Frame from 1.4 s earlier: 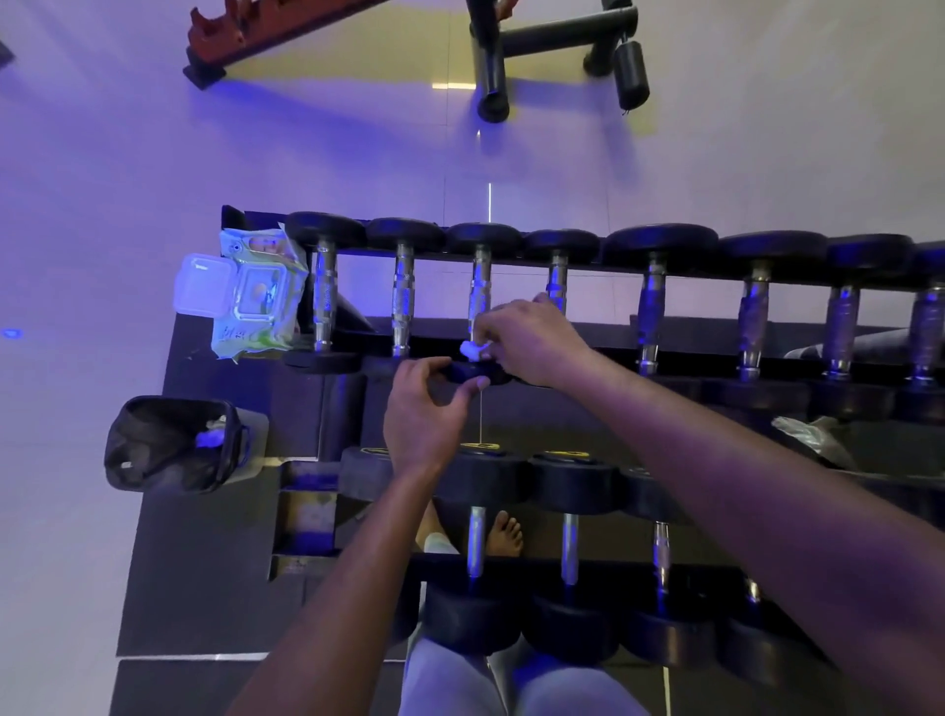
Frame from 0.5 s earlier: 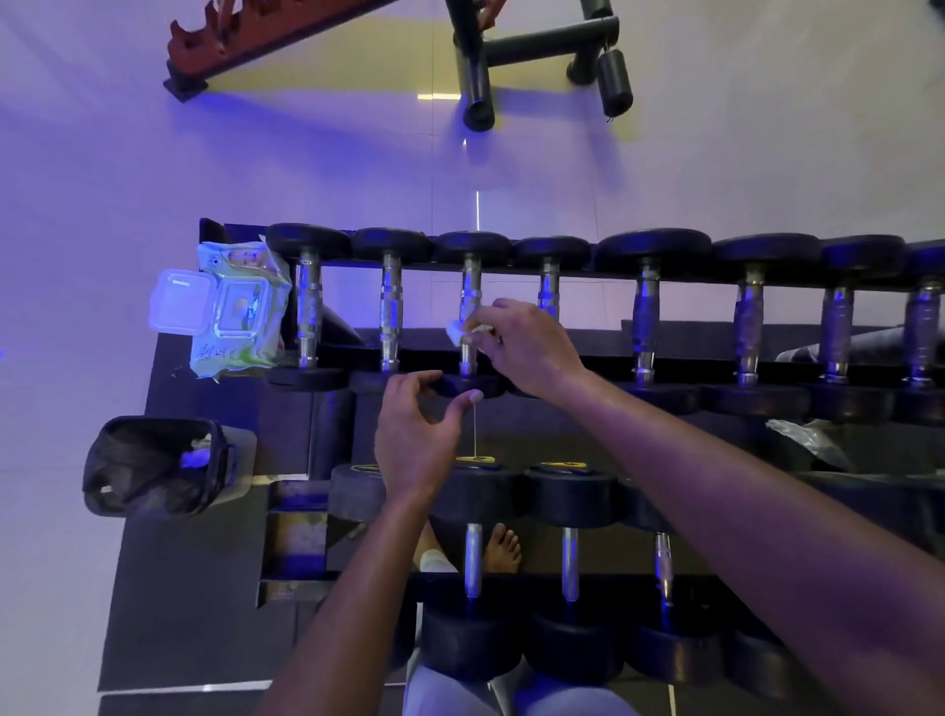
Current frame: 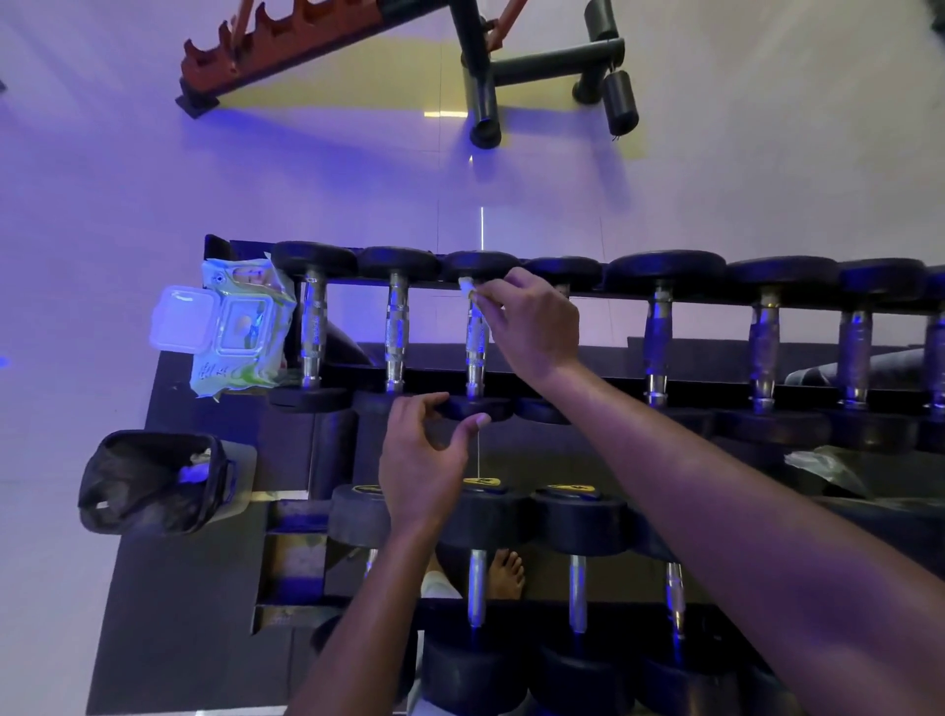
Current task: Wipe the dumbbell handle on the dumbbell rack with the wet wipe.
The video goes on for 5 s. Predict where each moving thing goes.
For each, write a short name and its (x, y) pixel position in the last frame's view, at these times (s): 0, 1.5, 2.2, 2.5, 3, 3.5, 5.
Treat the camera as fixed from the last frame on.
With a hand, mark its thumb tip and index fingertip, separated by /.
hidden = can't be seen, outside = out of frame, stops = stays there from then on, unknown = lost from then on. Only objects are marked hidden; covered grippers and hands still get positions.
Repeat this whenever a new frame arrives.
white wet wipe: (468, 286) (496, 306) (489, 363) (482, 369) (454, 293) (452, 380) (480, 294)
left hand: (483, 414)/(446, 400) (483, 415)/(447, 400) (482, 414)/(447, 400) (482, 416)/(447, 401) (469, 416)/(437, 438) (467, 418)/(438, 440) (480, 415)/(464, 419)
right hand: (481, 291)/(486, 296) (488, 294)/(490, 291) (486, 362)/(493, 364) (472, 361)/(485, 362) (479, 295)/(467, 301) (462, 363)/(454, 367) (491, 294)/(489, 295)

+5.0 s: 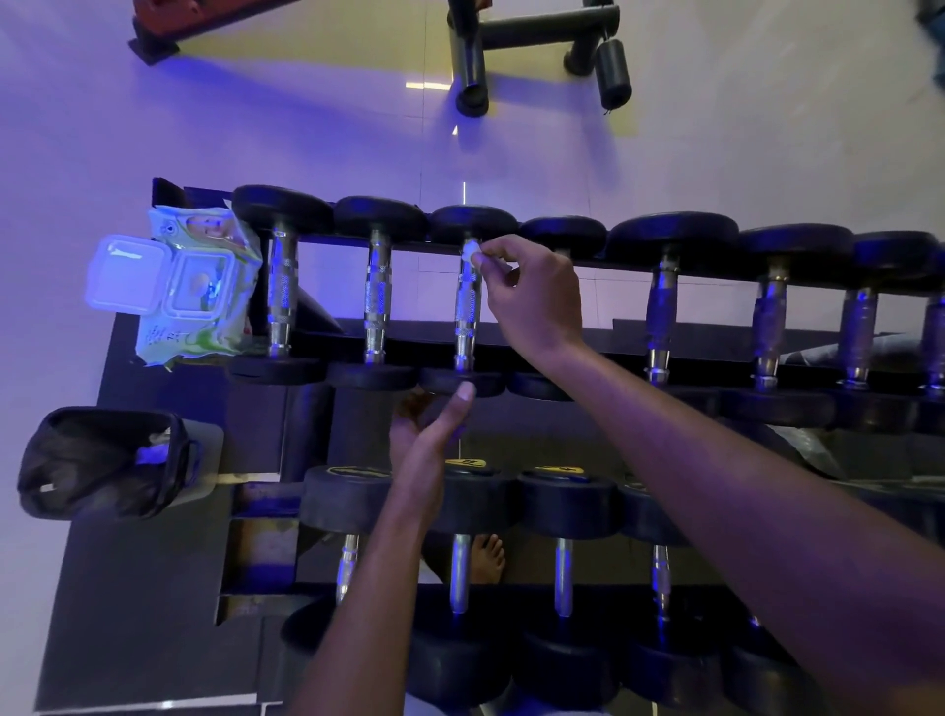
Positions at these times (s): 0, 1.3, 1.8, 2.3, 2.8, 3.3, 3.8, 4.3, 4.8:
white wet wipe: (472, 255) (458, 317) (472, 353) (484, 324) (469, 247) (445, 256) (445, 344) (483, 334) (620, 343)
left hand: (470, 390)/(450, 395) (460, 381)/(430, 404) (454, 384)/(431, 403) (456, 383)/(434, 405) (461, 384)/(440, 409) (458, 384)/(434, 408) (456, 390)/(433, 406) (473, 392)/(459, 425) (572, 384)/(523, 374)
right hand: (485, 256)/(482, 257) (459, 318)/(466, 315) (485, 351)/(485, 348) (478, 313)/(489, 315) (471, 249)/(478, 250) (483, 248)/(466, 260) (461, 321)/(449, 332) (482, 333)/(486, 328) (620, 344)/(620, 316)

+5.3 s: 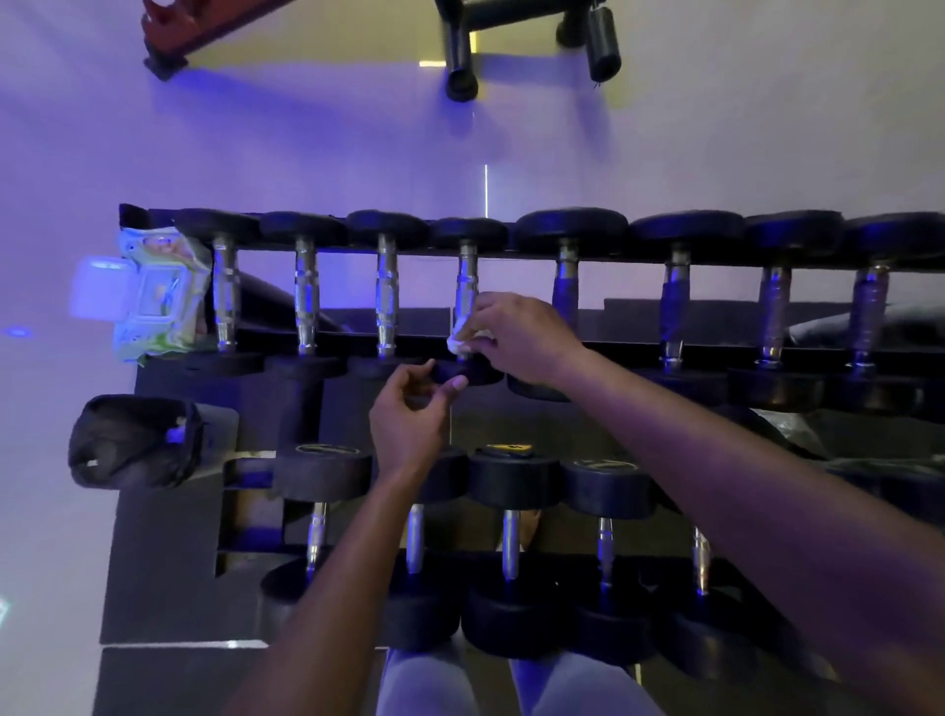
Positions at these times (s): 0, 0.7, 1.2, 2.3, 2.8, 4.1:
white wet wipe: (461, 341) (465, 350) (460, 350) (467, 254) (475, 256) (471, 342)
right hand: (469, 342)/(458, 340) (477, 345)/(476, 345) (463, 350)/(465, 345) (459, 250)/(493, 259) (465, 259)/(483, 263) (473, 351)/(478, 345)

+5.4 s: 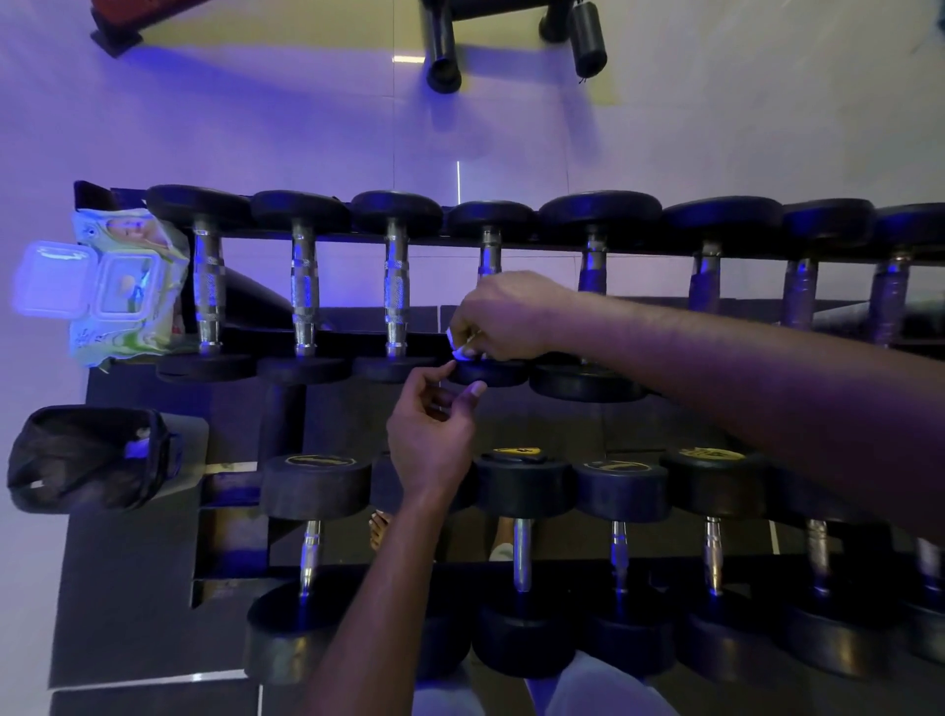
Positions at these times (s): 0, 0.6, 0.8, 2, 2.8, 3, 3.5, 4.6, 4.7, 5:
white wet wipe: (461, 350) (504, 259) (499, 255) (479, 332) (500, 329) (505, 283) (460, 245) (573, 306) (614, 306) (661, 323)
left hand: (476, 382)/(453, 368) (515, 387)/(456, 379) (508, 389)/(458, 379) (475, 380)/(471, 404) (474, 383)/(471, 410) (475, 384)/(468, 409) (460, 380)/(453, 409) (509, 391)/(481, 414) (557, 397)/(527, 418) (621, 387)/(583, 402)
right hand: (473, 342)/(465, 342) (513, 270)/(510, 266) (510, 264)/(507, 260) (481, 333)/(489, 327) (500, 319)/(511, 329) (501, 273)/(508, 273) (483, 245)/(467, 247) (567, 306)/(577, 305) (611, 303)/(618, 299) (663, 318)/(655, 303)

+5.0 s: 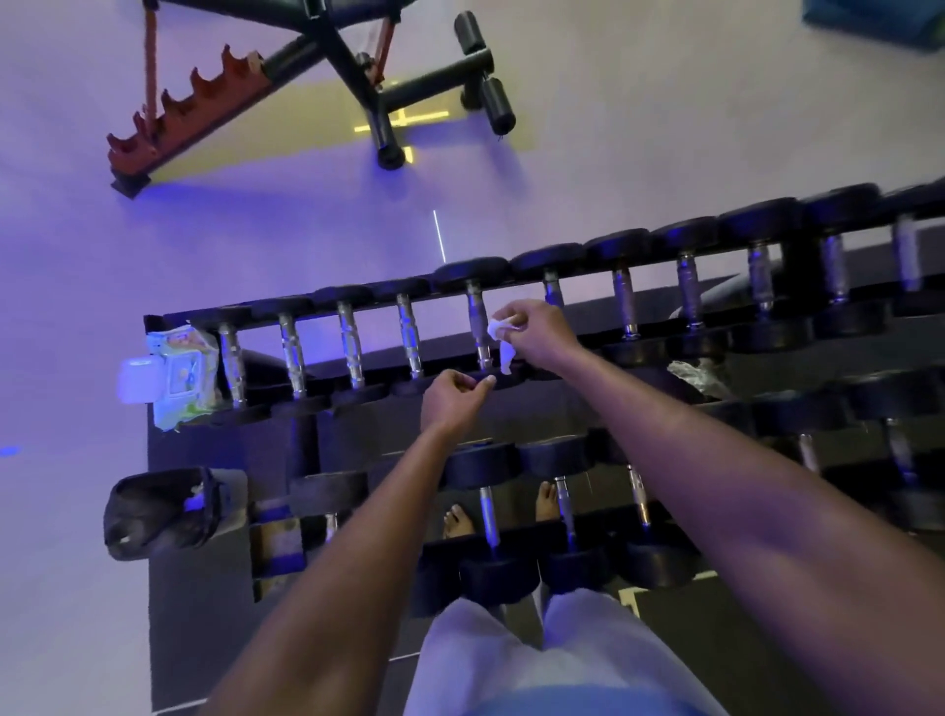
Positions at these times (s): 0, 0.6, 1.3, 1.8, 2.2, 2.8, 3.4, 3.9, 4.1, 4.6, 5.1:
white wet wipe: (502, 335) (489, 354) (472, 363) (489, 352) (483, 360) (477, 305) (469, 290) (487, 296) (484, 298) (500, 341) (461, 297)
right hand: (501, 332)/(497, 324) (501, 351)/(492, 350) (476, 353)/(487, 353) (496, 360)/(499, 348) (494, 356)/(490, 359) (477, 305)/(487, 305) (461, 288)/(497, 287) (492, 299)/(485, 297) (482, 292)/(484, 294) (494, 337)/(496, 330) (461, 294)/(464, 294)

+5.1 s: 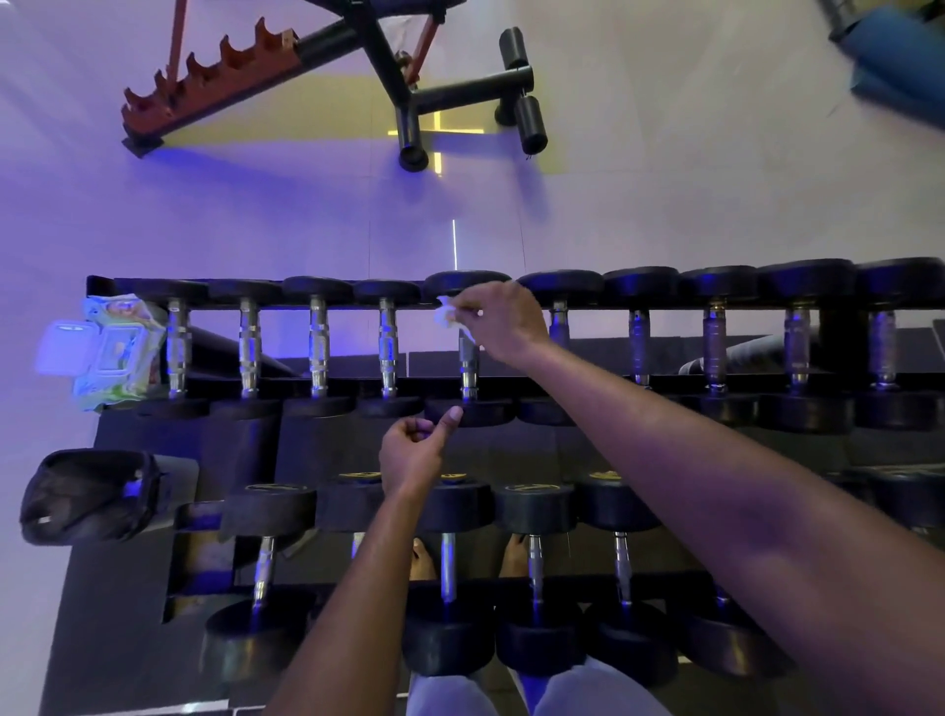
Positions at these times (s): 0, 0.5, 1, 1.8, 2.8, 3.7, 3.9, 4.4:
white wet wipe: (449, 313) (450, 320) (452, 392) (472, 337) (475, 319) (460, 328) (461, 363) (478, 380)
left hand: (457, 407)/(432, 435) (453, 414)/(432, 430) (452, 414)/(434, 432) (486, 424)/(432, 417) (453, 407)/(472, 430) (443, 407)/(447, 422) (440, 406)/(446, 423) (436, 404)/(445, 420)
right hand: (449, 310)/(453, 311) (474, 318)/(466, 326) (466, 380)/(453, 386) (476, 335)/(476, 331) (484, 321)/(487, 318) (467, 332)/(466, 328) (469, 366)/(470, 361) (487, 386)/(482, 386)

